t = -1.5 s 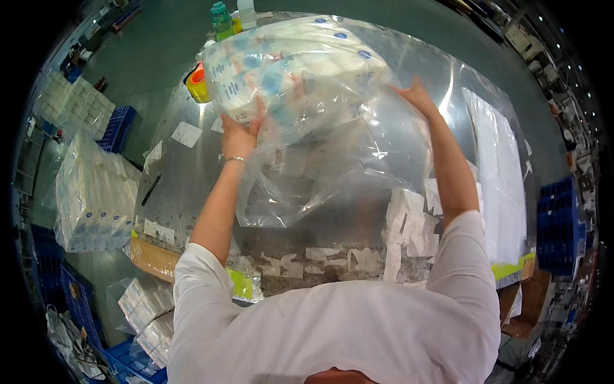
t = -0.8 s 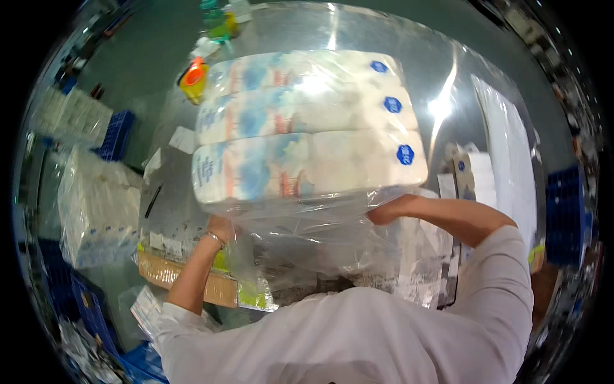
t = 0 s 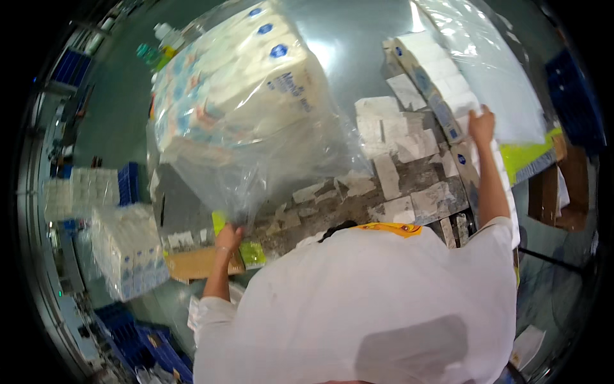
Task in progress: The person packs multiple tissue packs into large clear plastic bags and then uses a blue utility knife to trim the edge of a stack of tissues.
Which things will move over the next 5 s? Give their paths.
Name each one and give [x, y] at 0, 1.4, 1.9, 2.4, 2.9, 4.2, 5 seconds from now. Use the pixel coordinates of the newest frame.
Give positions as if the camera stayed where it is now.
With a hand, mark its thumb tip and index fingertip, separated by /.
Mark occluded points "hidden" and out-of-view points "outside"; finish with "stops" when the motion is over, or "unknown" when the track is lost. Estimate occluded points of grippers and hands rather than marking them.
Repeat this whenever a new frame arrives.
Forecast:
large clear plastic bag of tissue packs: [245, 106] [231, 124] [233, 111] [213, 125] [228, 125] [250, 111] [250, 111]
long white tissue roll pack: [434, 84] [406, 154] [360, 184] [313, 214] [263, 151] [266, 142] [266, 142]
long white tissue roll pack: [482, 192] [482, 192] [482, 192] [482, 192] [482, 192] [391, 91] [381, 151]
left hand: [243, 227]/[236, 229] [356, 198]/[344, 158] [221, 168]/[205, 158] [214, 224]/[209, 218] [229, 233]/[227, 229] [367, 124]/[360, 115] [369, 183]/[375, 175]
right hand: [463, 107]/[477, 103] [431, 162]/[420, 158] unknown

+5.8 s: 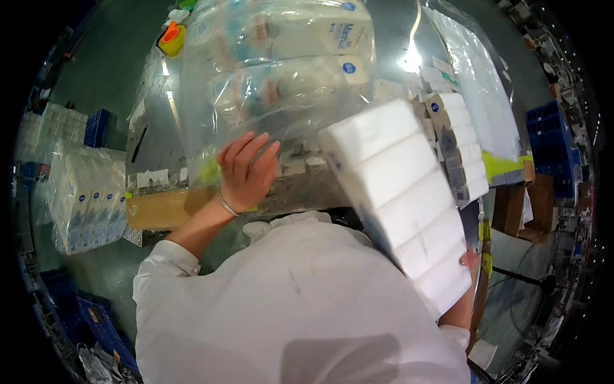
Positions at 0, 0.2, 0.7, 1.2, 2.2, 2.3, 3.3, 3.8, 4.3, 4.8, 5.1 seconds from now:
large clear plastic bag of tissue packs: [278, 62] [278, 62] [279, 46] [275, 42] [285, 53] [278, 59] stops
long white tissue roll pack: [403, 202] [356, 210] [301, 186] [308, 117] [295, 57] stops
long white tissue roll pack: [457, 146] [457, 146] [457, 146] [457, 146] [457, 146] [457, 146] [378, 126] [378, 134] [374, 110] stops
blue-green utility knife: [448, 76] [448, 76] [448, 76] [448, 76] [448, 76] [448, 76] [448, 76] [448, 76] [448, 76] [446, 79] [454, 62]
left hand: [271, 159]/[274, 143] [228, 138]/[216, 120] [197, 125]/[188, 119] [224, 134]/[222, 129] [231, 134]/[232, 129] [228, 137]/[229, 130] [365, 120]/[367, 131] [374, 131]/[376, 142] [363, 121]/[358, 121] [362, 135]/[349, 133] [368, 130]/[351, 123]
right hand: [464, 229]/[445, 199] [438, 222]/[410, 187] [365, 192]/[331, 156] [323, 134]/[355, 126] [417, 174]/[428, 174] [437, 176]/[445, 178] [408, 156]/[403, 153] [402, 163]/[396, 159] [457, 108]/[454, 109] [438, 82]/[439, 82] [453, 72]/[450, 69]

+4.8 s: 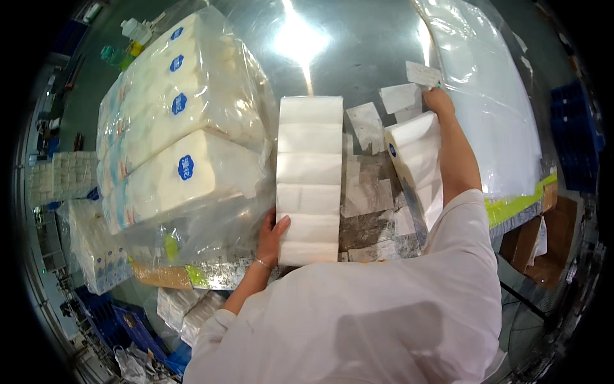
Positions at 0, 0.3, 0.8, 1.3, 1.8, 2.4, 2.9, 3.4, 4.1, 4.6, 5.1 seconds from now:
blue-green utility knife: [438, 85] [438, 72] [367, 238] [354, 234] [351, 232] [352, 230] [353, 222] stops
left hand: [286, 218]/[282, 207] [290, 215]/[280, 199] [311, 215]/[294, 180] [325, 212]/[313, 170] unknown
right hand: [426, 92]/[429, 90] [435, 89]/[432, 82] [369, 244]/[371, 233] [368, 245]/[367, 236] [365, 240]/[367, 233] [364, 238]/[367, 232] [359, 223]/[361, 226] [356, 229]/[368, 228] [359, 221]/[366, 222] [357, 221]/[363, 227] [358, 225]/[370, 227]

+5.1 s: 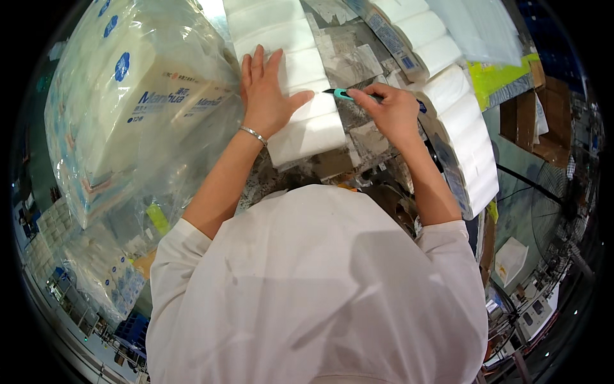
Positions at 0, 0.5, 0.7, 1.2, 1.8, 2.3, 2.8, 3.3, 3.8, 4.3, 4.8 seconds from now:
blue-green utility knife: [345, 94] [364, 96] [345, 94] [339, 95] [371, 97] [353, 98] [369, 91] [360, 101] [347, 102] [358, 106] [344, 102]
right hand: [352, 95]/[365, 98] [350, 88]/[352, 105] [353, 91]/[355, 104] [349, 90]/[354, 102] [378, 90]/[368, 106] [364, 99]/[369, 108] [380, 91]/[378, 106] [372, 102]/[377, 107] [358, 105]/[369, 104] [362, 98]/[361, 114] [354, 100]/[364, 108]

